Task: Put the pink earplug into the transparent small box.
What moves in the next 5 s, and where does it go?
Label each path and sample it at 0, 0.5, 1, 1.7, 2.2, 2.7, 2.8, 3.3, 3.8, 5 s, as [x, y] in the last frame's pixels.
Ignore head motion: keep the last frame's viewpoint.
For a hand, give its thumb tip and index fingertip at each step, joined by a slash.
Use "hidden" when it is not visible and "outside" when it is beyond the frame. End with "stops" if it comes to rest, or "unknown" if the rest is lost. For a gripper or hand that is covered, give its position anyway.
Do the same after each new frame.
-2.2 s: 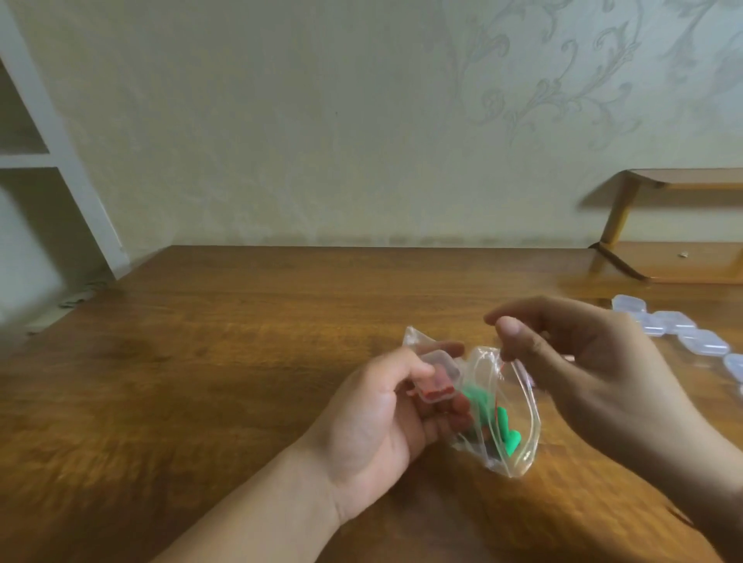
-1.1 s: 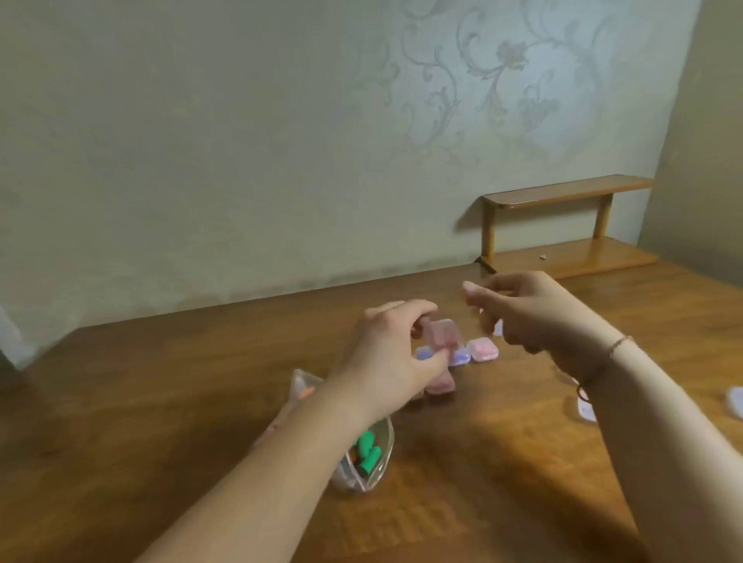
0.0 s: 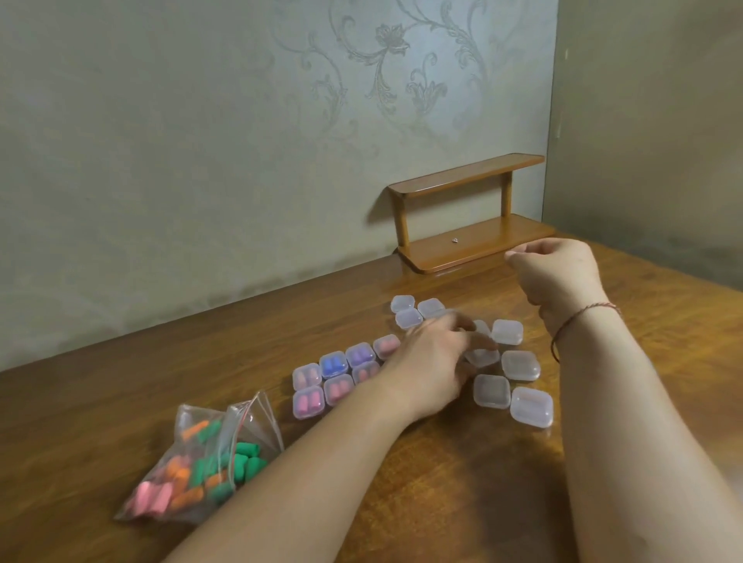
clear zip bag of earplugs: [209, 462] [209, 462] [209, 462] [209, 462] [209, 462] [209, 462] [209, 462] [181, 487] [165, 491] [184, 488]
small transparent box: [482, 354] [420, 354] [149, 434] [135, 464] [125, 477] [80, 429] [70, 457] [103, 477] [117, 479] [129, 475]
left hand: [471, 358]/[494, 336] [427, 348]/[422, 322] [134, 453]/[151, 392] [108, 494]/[160, 414] [143, 501]/[157, 397] [92, 417]/[121, 397] [92, 424]/[112, 415] [149, 510]/[160, 449] [161, 514]/[171, 450] [171, 500]/[164, 465]
right hand: [512, 246]/[506, 251] [426, 244]/[422, 240] [171, 447]/[159, 420] [159, 467]/[167, 453] [123, 475]/[132, 464] [227, 417]/[227, 424] [234, 452]/[226, 463] [189, 509]/[181, 501] [153, 533]/[147, 525] [165, 511]/[187, 482]

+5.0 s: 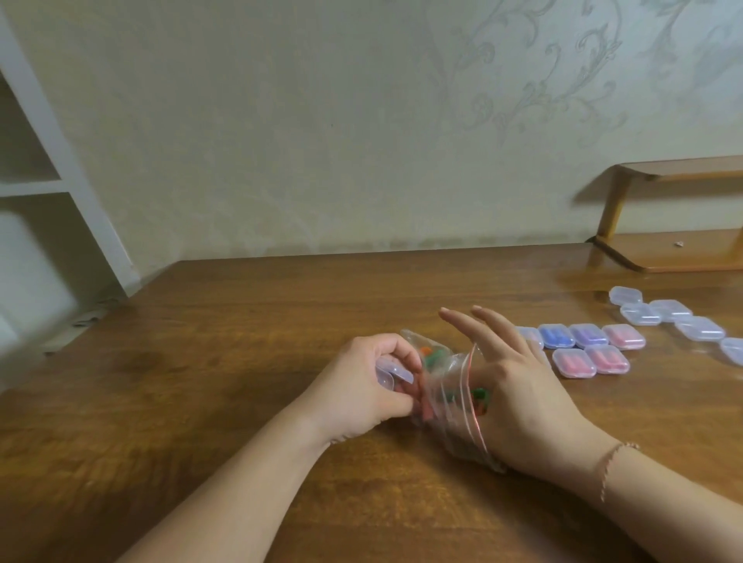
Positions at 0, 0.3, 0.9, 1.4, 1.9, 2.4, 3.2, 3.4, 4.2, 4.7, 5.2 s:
clear zip bag of earplugs: [450, 400] [451, 399] [470, 390] [470, 390] [470, 390] [470, 390] [460, 393] [462, 393] [501, 407] stops
small transparent box: [392, 371] [394, 371] [389, 345] [428, 354] [361, 330] [365, 343] [383, 356] [385, 358] [379, 335] [432, 367] [434, 362]
pink earplug: hidden hidden [537, 308] [428, 373] [360, 344] [370, 353] [394, 362] [396, 365] [377, 349] [426, 378] [446, 365]
pink earplug: hidden hidden hidden hidden hidden hidden hidden hidden [564, 322] [445, 372] [463, 360]
left hand: [424, 406]/[427, 374] [428, 401]/[427, 371] [418, 318]/[416, 326] [428, 314]/[460, 340] [358, 288]/[376, 300] [391, 318]/[381, 307] [410, 326]/[406, 332] [410, 327]/[406, 335] [378, 295]/[396, 315] [432, 321]/[470, 349] [446, 356]/[460, 317]
right hand: [430, 414]/[434, 396] [427, 414]/[425, 383] [539, 309]/[533, 293] [425, 391]/[427, 385] [499, 350]/[507, 360] [482, 392]/[477, 387] [463, 388]/[462, 378] [471, 382]/[470, 380] [556, 340]/[565, 323] [442, 398]/[440, 382] [482, 335]/[469, 334]

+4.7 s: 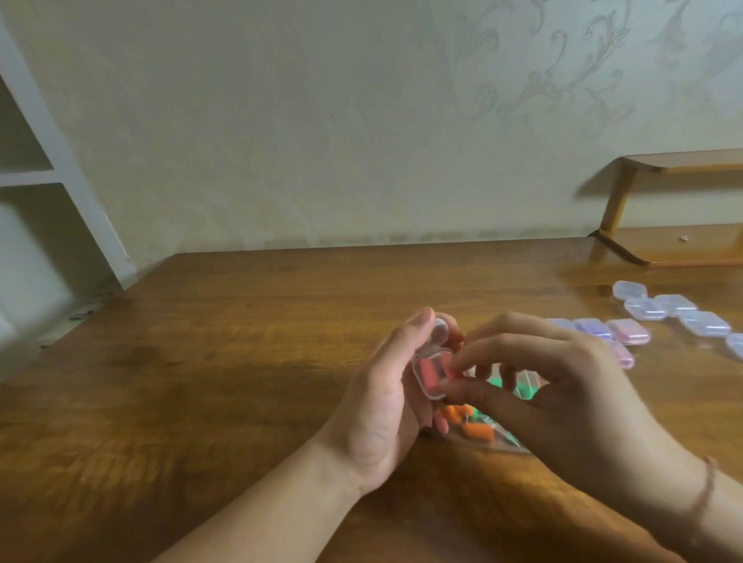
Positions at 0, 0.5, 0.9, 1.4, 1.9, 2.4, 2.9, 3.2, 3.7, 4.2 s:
small transparent box: [434, 362] [436, 357] [469, 347] [609, 297] [651, 353] stops
small transparent box: [736, 346] [736, 346] [736, 346] [736, 346] [736, 346] [736, 346] [727, 303] [514, 305] [462, 355] [462, 350]
pink earplug: [428, 374] [449, 360] [464, 350] [612, 300] hidden hidden hidden hidden hidden hidden
pink earplug: [448, 367] [466, 355] [480, 346] [630, 299] hidden hidden hidden hidden hidden hidden
left hand: [435, 314]/[473, 344] [449, 351]/[463, 310] [486, 368]/[480, 307] [639, 320]/[621, 267] [701, 362]/[675, 341] outside outside [534, 298]/[544, 285] [471, 356]/[484, 345] [468, 357]/[498, 348]
right hand: [444, 394]/[443, 378] [487, 329]/[472, 328] [476, 351]/[487, 319] [626, 287]/[635, 296] outside outside outside [598, 300]/[580, 291] [501, 353]/[497, 351] [491, 348]/[493, 344]

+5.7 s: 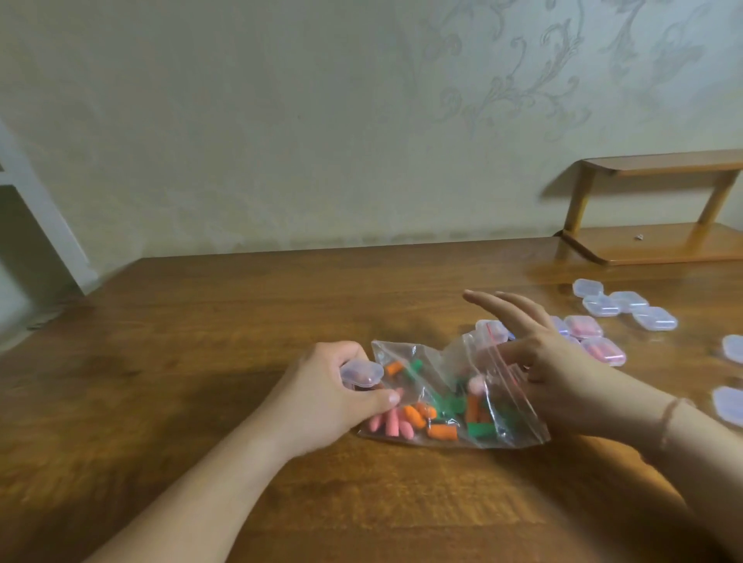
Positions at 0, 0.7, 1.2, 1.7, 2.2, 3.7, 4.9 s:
clear zip bag of earplugs: [453, 397] [443, 392] [451, 391] [442, 384] [442, 384] [459, 377] [480, 371]
small transparent box: [361, 373] [360, 360] [370, 367] [335, 343] [386, 371] [355, 394] hidden
pink earplug: hidden hidden [437, 392] [526, 298] [397, 388] [368, 406] hidden
left hand: [401, 388]/[371, 389] [402, 376]/[390, 373] [409, 385]/[399, 373] [373, 309]/[370, 345] [364, 322]/[423, 371] [379, 358]/[377, 365] [430, 387]/[432, 356]
right hand: [470, 393]/[462, 396] [458, 404]/[433, 330] [452, 380]/[436, 352] [522, 302]/[519, 285] [392, 409]/[400, 391] [482, 351]/[489, 354] [482, 374]/[465, 367]

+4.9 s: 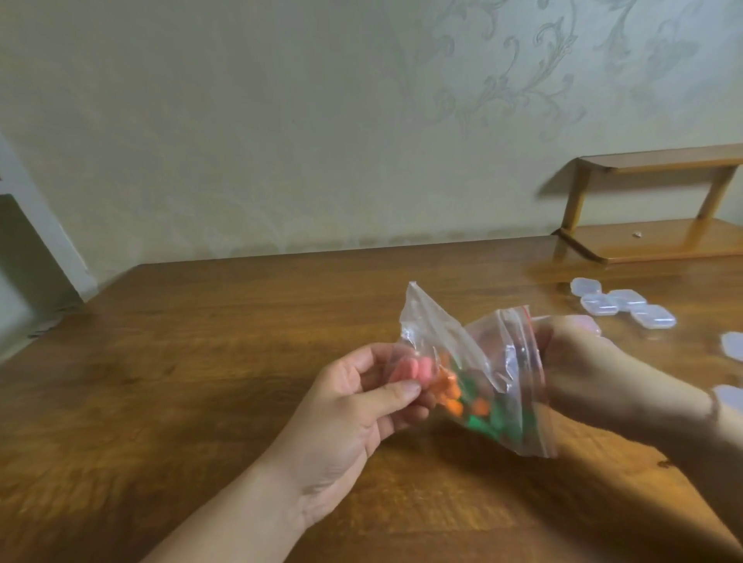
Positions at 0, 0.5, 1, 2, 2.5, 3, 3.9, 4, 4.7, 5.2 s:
clear zip bag of earplugs: [476, 374] [477, 382] [479, 384] [483, 412] [483, 412] [483, 412] [483, 412] [483, 412] [497, 384] [408, 378]
small transparent box: hidden hidden hidden [361, 398] [419, 366] [418, 369] [446, 380] [454, 379] [580, 312] [516, 385]
pink earplug: hidden hidden hidden [363, 414] [422, 386] [423, 387] [435, 386] [440, 383] hidden hidden
pink earplug: hidden hidden [456, 377] [582, 295] [468, 362] [448, 377] [456, 383] hidden hidden hidden
left hand: [425, 391]/[427, 359] [438, 398]/[434, 369] [461, 399]/[443, 370] [379, 427]/[370, 384] [446, 419]/[424, 337] [449, 415]/[429, 332] [458, 416]/[433, 314] [459, 409]/[425, 306] [520, 443]/[527, 315] [436, 423]/[423, 309]

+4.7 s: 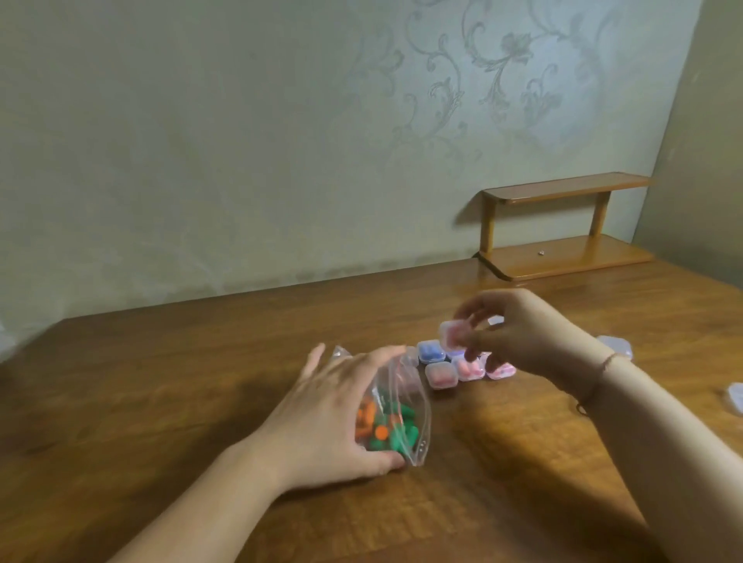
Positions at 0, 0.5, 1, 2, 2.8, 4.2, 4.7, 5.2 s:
clear zip bag of earplugs: [389, 409] [306, 414] [307, 436] [307, 436] [307, 436] [309, 414] [323, 397] [327, 394]
small transparent box: [455, 335] [410, 407] [418, 407] hidden hidden hidden hidden hidden
small transparent box: [600, 401] [600, 401] [600, 401] [313, 372] [293, 373] [295, 499] stops
left hand: [415, 461]/[415, 342] [332, 453]/[323, 346] [573, 407]/[568, 366] [296, 357]/[352, 347] [285, 403]/[309, 376] [280, 420]/[282, 400] [297, 402]/[293, 381] [296, 399]/[295, 384]
right hand: [449, 336]/[452, 324] [405, 397]/[417, 382] [581, 227]/[576, 240] [340, 371]/[332, 359] [291, 369]/[300, 358] [321, 407]/[314, 407] [337, 388]/[320, 372] [302, 408]/[302, 372]

